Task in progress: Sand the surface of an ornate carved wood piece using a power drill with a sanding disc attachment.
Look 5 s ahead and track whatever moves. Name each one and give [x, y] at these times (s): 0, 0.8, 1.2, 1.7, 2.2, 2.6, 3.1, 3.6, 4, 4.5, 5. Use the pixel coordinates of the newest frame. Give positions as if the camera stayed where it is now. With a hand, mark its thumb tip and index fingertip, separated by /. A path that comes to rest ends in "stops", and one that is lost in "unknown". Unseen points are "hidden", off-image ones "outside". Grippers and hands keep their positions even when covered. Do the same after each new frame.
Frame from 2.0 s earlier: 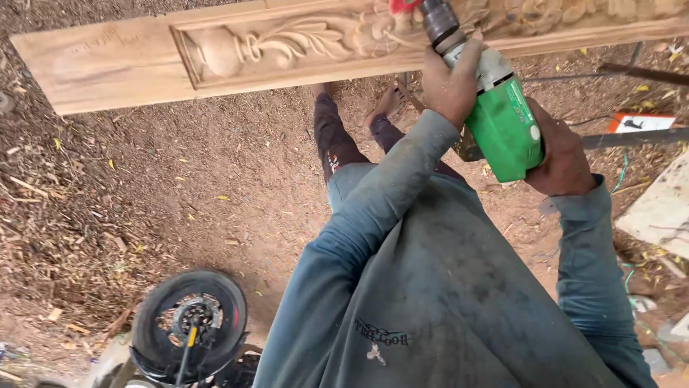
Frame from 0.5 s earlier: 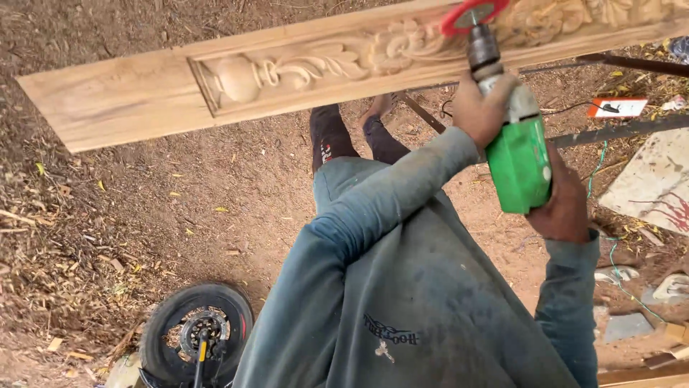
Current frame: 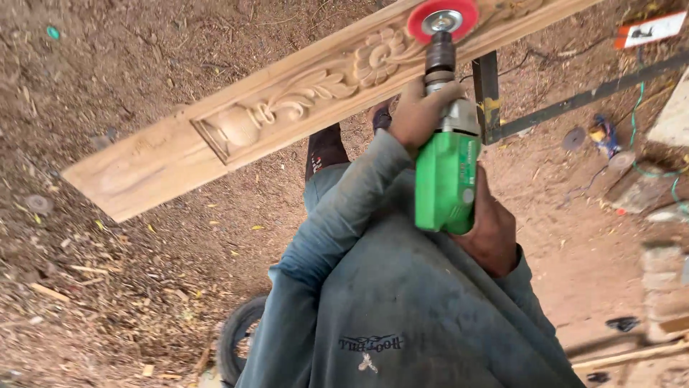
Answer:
green power drill with red sanding disc: [447, 145] [453, 124] [454, 130] [456, 138] [477, 139] [441, 140] [438, 151] [428, 150] [406, 148] [466, 112] [469, 118]
left hand: [461, 88]/[454, 90] [474, 77]/[473, 84] [469, 102]/[477, 92] [464, 85]/[470, 88] [477, 89]/[467, 81] [410, 95]/[409, 88] [399, 107]/[404, 104] [407, 112]/[406, 106] [368, 111]/[370, 104] [446, 59]/[445, 56] [442, 71]/[441, 70]
right hand: [436, 214]/[480, 161] [424, 210]/[484, 146] [432, 212]/[488, 150] [467, 211]/[498, 158] [478, 197]/[517, 149] [483, 188]/[489, 137] [483, 200]/[484, 145] [477, 202]/[470, 151] [459, 191]/[453, 145] [494, 173]/[510, 117] [504, 175]/[515, 120]

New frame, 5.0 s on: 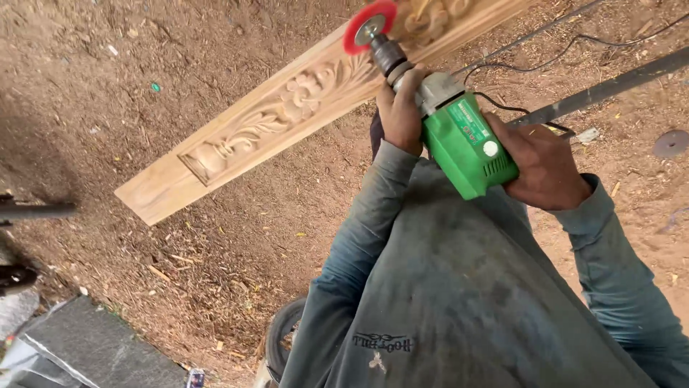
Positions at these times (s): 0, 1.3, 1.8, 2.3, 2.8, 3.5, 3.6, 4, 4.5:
green power drill with red sanding disc: [448, 114] [477, 111] [467, 119] [450, 126] [521, 100] [517, 104] [507, 106] [483, 94] [479, 91]
left hand: [415, 72]/[418, 70] [467, 53]/[461, 48] [446, 63]/[443, 58] [435, 75]/[435, 70] [496, 45]/[495, 45] [495, 48]/[494, 48] [495, 45]/[495, 45] [489, 33]/[492, 34] [517, 32]/[507, 42]
right hand: [497, 169]/[490, 110] [491, 171]/[508, 111] [497, 171]/[497, 117] [480, 179]/[482, 129] [561, 163]/[556, 103] [556, 172]/[557, 107] [533, 181]/[546, 115] [478, 177]/[515, 110] [435, 150]/[482, 103]

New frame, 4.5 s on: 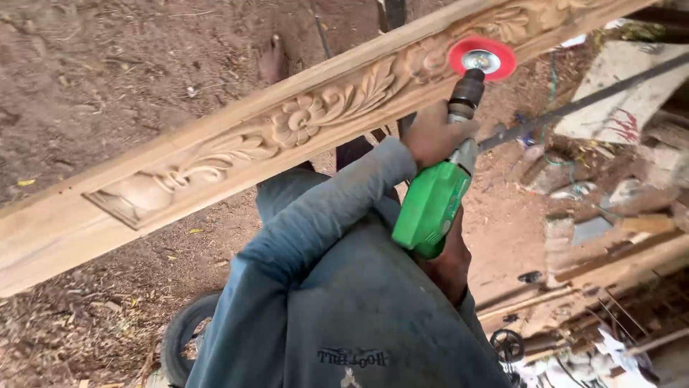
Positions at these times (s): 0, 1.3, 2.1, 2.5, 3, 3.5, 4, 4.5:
green power drill with red sanding disc: [444, 175] [458, 142] [495, 128] [472, 135] [507, 119] [491, 121] stops
left hand: [476, 131]/[459, 127] [457, 92]/[446, 82] [503, 74]/[478, 65] [466, 83]/[448, 68] [523, 60]/[491, 57] [505, 66]/[474, 64] stops
right hand: [410, 227]/[452, 192] [466, 196]/[499, 154] [485, 185]/[527, 144] [469, 201]/[514, 159] [501, 180]/[539, 147] [486, 189]/[526, 150] [480, 183]/[523, 146] [479, 185]/[519, 147]

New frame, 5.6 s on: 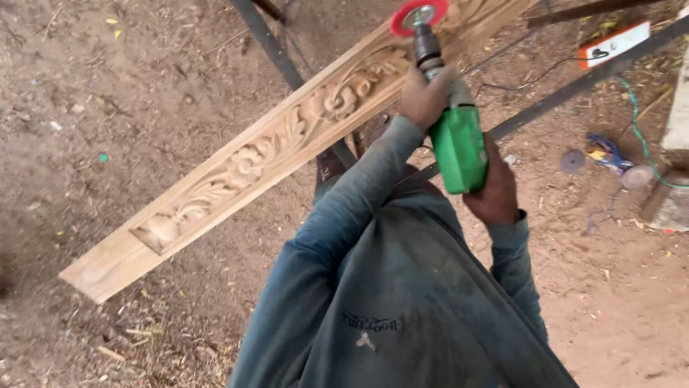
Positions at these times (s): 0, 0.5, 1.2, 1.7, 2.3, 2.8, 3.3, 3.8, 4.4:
green power drill with red sanding disc: [451, 119] [409, 146] [415, 125] [417, 121] [410, 126] [429, 119] [406, 126] [405, 112] [404, 112]
left hand: [448, 69]/[430, 70] [400, 101]/[393, 102] [409, 80]/[403, 81] [408, 78]/[403, 81] [392, 82]/[392, 79] [429, 72]/[420, 75] [417, 76]/[409, 74] [419, 63]/[412, 62] [424, 63]/[417, 68]
right hand: [462, 183]/[484, 131] [422, 205]/[439, 153] [435, 193]/[451, 141] [436, 188]/[446, 140] [432, 184]/[446, 134] [425, 183]/[451, 135] [402, 182]/[428, 135] [394, 177]/[424, 133] [391, 175]/[423, 134]

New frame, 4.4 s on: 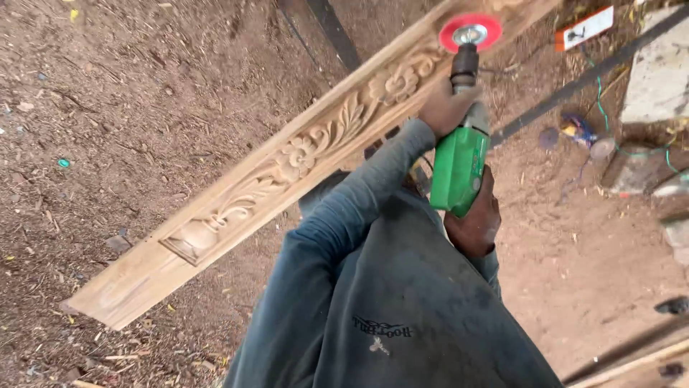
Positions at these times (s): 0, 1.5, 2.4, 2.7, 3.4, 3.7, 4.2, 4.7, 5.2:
green power drill with red sanding disc: [462, 138] [508, 118] [504, 128] [439, 146] [423, 127] [418, 123] [409, 118] [421, 121] [411, 131]
left hand: [483, 90]/[468, 92] [492, 74]/[485, 75] [490, 81]/[481, 82] [444, 97]/[438, 101] [429, 82]/[427, 85] [424, 78]/[422, 82] [411, 72]/[411, 75] [423, 75]/[420, 80] [409, 84]/[405, 84]
right hand: [451, 201]/[489, 163] [538, 176]/[550, 125] [527, 192]/[539, 138] [446, 210]/[469, 158] [426, 189]/[445, 141] [423, 189]/[439, 136] [422, 183]/[435, 129] [426, 182]/[437, 133] [426, 193]/[436, 141]

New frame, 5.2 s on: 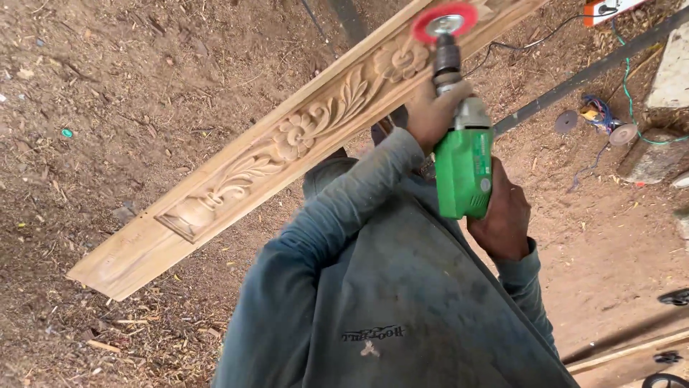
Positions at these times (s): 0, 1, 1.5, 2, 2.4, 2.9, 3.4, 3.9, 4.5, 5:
green power drill with red sanding disc: [462, 137] [456, 144] [451, 154] [465, 135] [457, 145] [438, 129] [393, 165] [423, 161] [413, 174] [465, 145]
left hand: [464, 84]/[458, 81] [461, 90]/[455, 89] [457, 104]/[453, 101] [479, 83]/[468, 82] [469, 93]/[459, 87] [425, 89]/[432, 85] [359, 114]/[372, 120] [408, 114]/[410, 117] [392, 130]/[392, 129] [457, 98]/[455, 99]
right hand: [473, 204]/[491, 152] [461, 205]/[485, 157] [455, 211]/[484, 167] [464, 206]/[493, 156] [451, 205]/[483, 162] [443, 200]/[469, 155] [424, 225]/[447, 171] [447, 224]/[461, 168] [442, 228]/[450, 172] [469, 214]/[494, 158]

